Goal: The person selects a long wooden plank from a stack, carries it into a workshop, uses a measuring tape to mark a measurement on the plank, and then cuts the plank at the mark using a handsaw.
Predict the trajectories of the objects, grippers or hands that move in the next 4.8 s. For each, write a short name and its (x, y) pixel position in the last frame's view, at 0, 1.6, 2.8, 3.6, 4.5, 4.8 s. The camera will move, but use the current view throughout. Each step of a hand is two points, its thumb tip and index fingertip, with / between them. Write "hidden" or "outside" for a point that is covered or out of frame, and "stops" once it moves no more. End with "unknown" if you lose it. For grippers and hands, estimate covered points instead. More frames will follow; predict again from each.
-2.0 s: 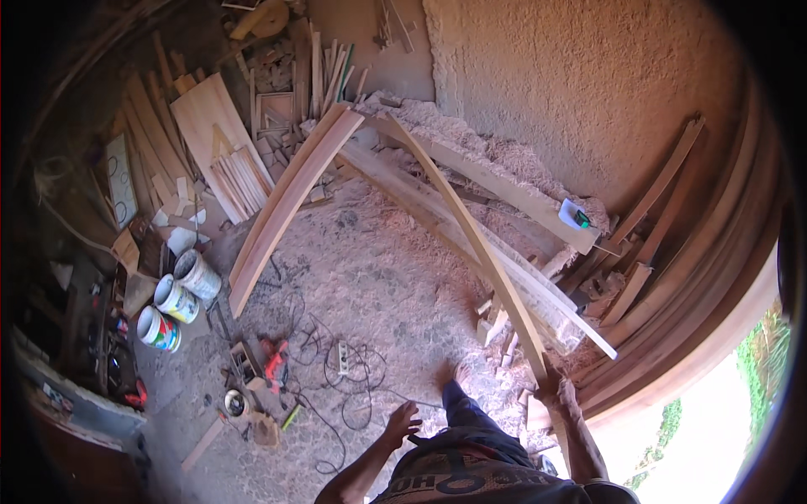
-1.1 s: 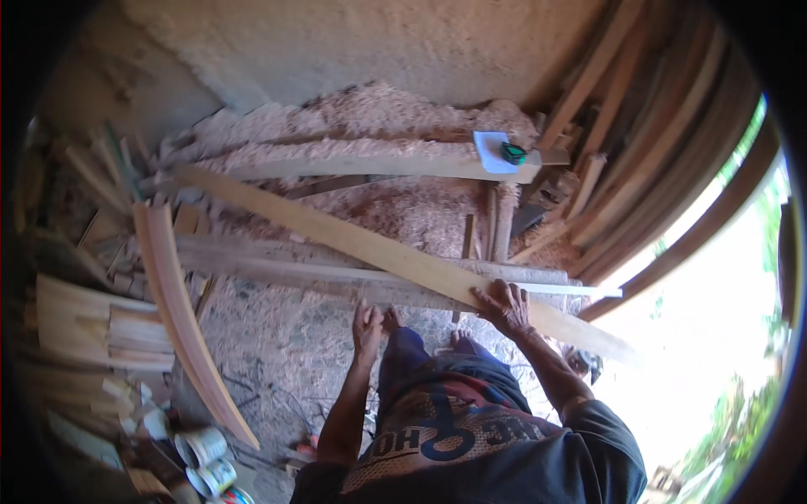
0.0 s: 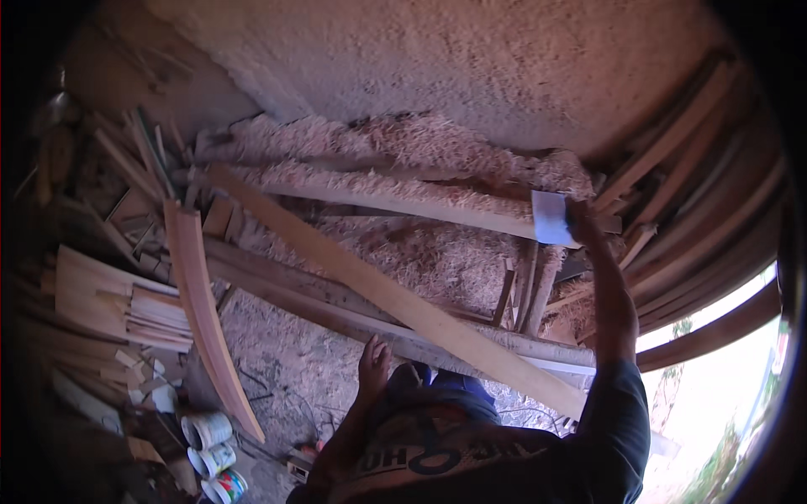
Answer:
green and black tape measure: (574, 219) (308, 284) (417, 338) (555, 400) (570, 402) (569, 402)
left hand: (379, 355)/(370, 342) (261, 263)/(275, 265) (321, 299)/(325, 292) (481, 377)/(496, 359) (526, 398)/(553, 381) (521, 393)/(550, 380)
right hand: (553, 219)/(550, 196) (308, 294)/(312, 285) (413, 347)/(412, 331) (549, 404)/(550, 394) (565, 406)/(565, 399) (565, 404)/(564, 397)

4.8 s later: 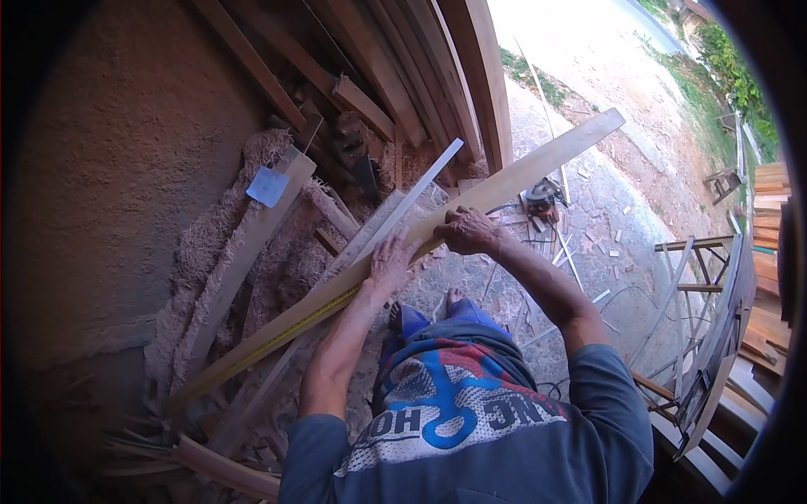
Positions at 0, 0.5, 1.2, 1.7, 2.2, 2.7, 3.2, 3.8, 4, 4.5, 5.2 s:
green and black tape measure: (446, 233) (440, 248) hidden hidden hidden hidden hidden (393, 223) hidden hidden hidden
thin pale wood strip: (382, 231) (382, 231) (382, 231) (382, 231) (382, 231) (382, 231) (383, 232) (373, 228) (367, 195) (285, 160) (365, 24)
left hand: (414, 274)/(418, 239) (419, 265)/(415, 239) (406, 258)/(419, 240) (412, 254)/(424, 239) (424, 253)/(422, 234) (421, 272)/(431, 256) (418, 264)/(427, 247) (428, 280)/(435, 263) (426, 277)/(437, 259) (415, 260)/(427, 242) (414, 250)/(416, 224)
right hand: (449, 238)/(441, 236) (447, 258)/(435, 253) (374, 350)/(370, 342) (400, 341)/(400, 330) (415, 235)/(408, 231) (390, 230)/(386, 225) (441, 185)/(440, 182) (367, 249)/(366, 245) (389, 198)/(388, 194) (377, 161)/(373, 150) (405, 93)/(410, 87)

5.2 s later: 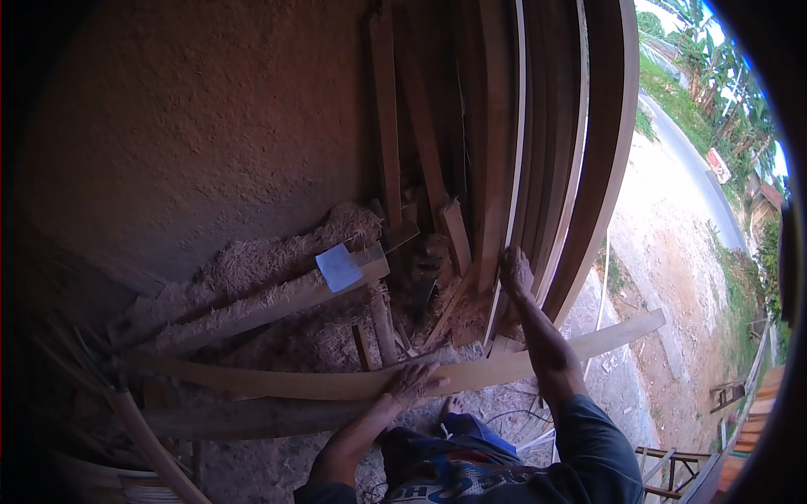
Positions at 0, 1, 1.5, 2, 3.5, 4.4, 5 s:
long wooden plank: (385, 383) (385, 383) (376, 386) (383, 381) (416, 373) (415, 367) (407, 367)
thin pale wood strip: (514, 189) (524, 317) stops
handsaw with wooden handle: (426, 275) (426, 275) (421, 282) (416, 290) (485, 421) (495, 390) (485, 398)
left hand: (435, 396)/(450, 378) (442, 397)/(453, 385) (441, 399)/(454, 389) (433, 401)/(449, 388) (468, 349)/(457, 346) (468, 344)/(456, 342) (454, 345)/(449, 342)
right hand: (504, 257)/(511, 253) (337, 259)/(341, 254) (403, 250)/(405, 243) (427, 286)/(422, 280) (479, 471)/(498, 456) (488, 429)/(506, 410) (484, 441)/(501, 421)

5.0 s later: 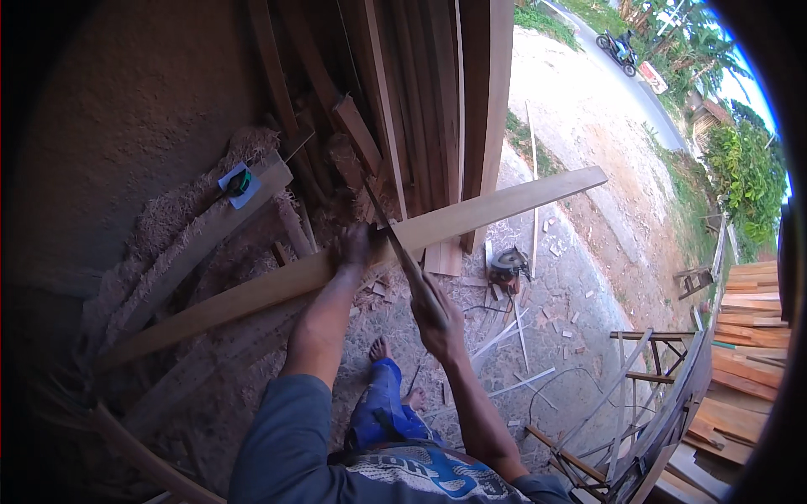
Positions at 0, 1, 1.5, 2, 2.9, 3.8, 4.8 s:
handsaw with wooden handle: (406, 261) (410, 279) (416, 297) (423, 314) (402, 250) (397, 218) (409, 248)
right hand: (422, 317)/(435, 289) (429, 340)/(441, 312) (430, 355)/(443, 327) (437, 371)/(450, 344) (418, 317)/(428, 289) (411, 262)/(409, 227) (415, 295)/(426, 265)

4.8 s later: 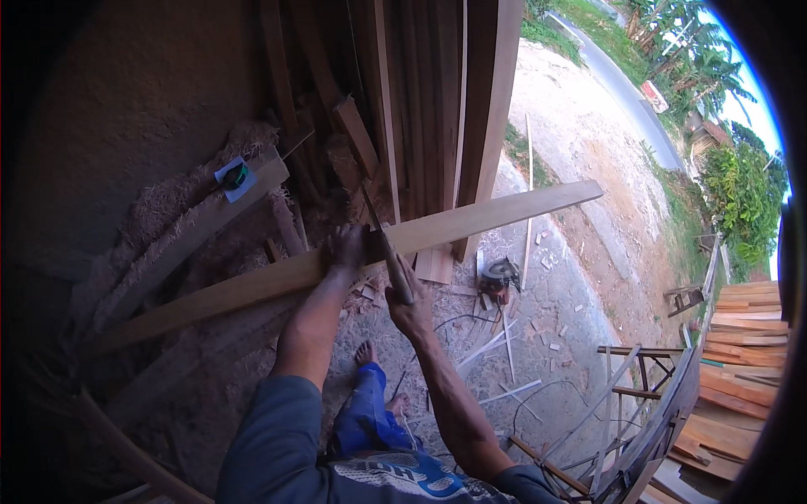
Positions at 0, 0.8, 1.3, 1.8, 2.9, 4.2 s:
long wooden plank: (323, 263) (320, 263) (318, 266) (319, 264) (390, 244) (388, 219)
handsaw with wooden handle: (388, 252) (410, 342) (412, 336) (415, 339) (397, 289) (418, 315)
left hand: (364, 230)/(358, 233) (361, 230)/(354, 235) (362, 229)/(354, 234) (362, 230)/(355, 235) (432, 254)/(429, 206) (444, 234)/(424, 228)
right hand: (396, 299)/(406, 269) (420, 388)/(430, 359) (427, 384)/(434, 348) (426, 391)/(437, 357) (399, 339)/(410, 302) (422, 382)/(439, 338)

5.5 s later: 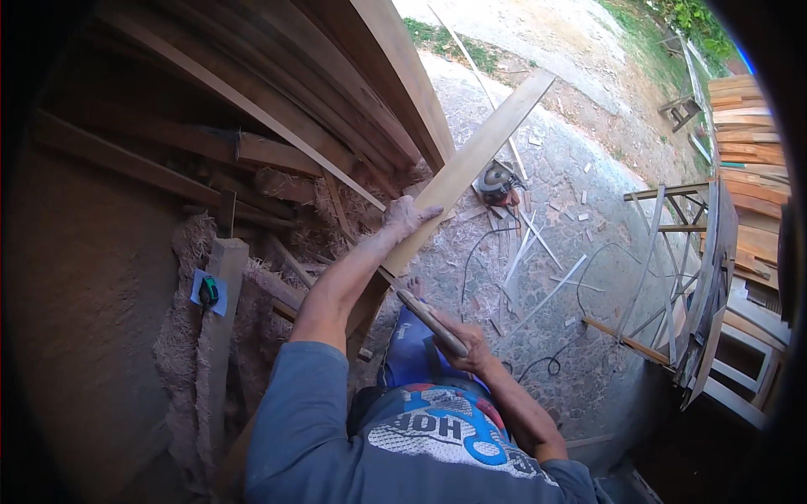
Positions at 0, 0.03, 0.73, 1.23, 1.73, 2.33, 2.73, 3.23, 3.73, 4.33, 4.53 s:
long wooden plank: (375, 287) (375, 287) (369, 274) (360, 270) (244, 402) stops
handsaw with wooden handle: (416, 306) (422, 310) (430, 304) (421, 301) (402, 288) (441, 299) (419, 284) (371, 256) (419, 292) (455, 266) (471, 234)
short wooden plank offcut: hidden hidden hidden hidden (474, 169) (453, 164) (453, 152) (429, 157) (364, 166) (333, 142) (308, 143)
left hand: (442, 210)/(415, 212) (441, 210)/(415, 212) (450, 209)/(423, 206) (435, 197)/(413, 198) (445, 197)/(421, 188) (435, 177)/(416, 179) (430, 170)/(410, 176) (416, 163)/(402, 157) (355, 157)/(350, 146) (325, 99)/(324, 96) (340, 83)/(345, 58)
right hand: (440, 341)/(436, 314) (444, 342)/(440, 317) (451, 339)/(450, 312) (451, 339)/(448, 312) (420, 330)/(414, 297) (458, 337)/(459, 303) (454, 339)/(450, 307) (451, 333)/(421, 326) (505, 331)/(477, 324) (529, 294)/(519, 267) (547, 260)/(541, 227)

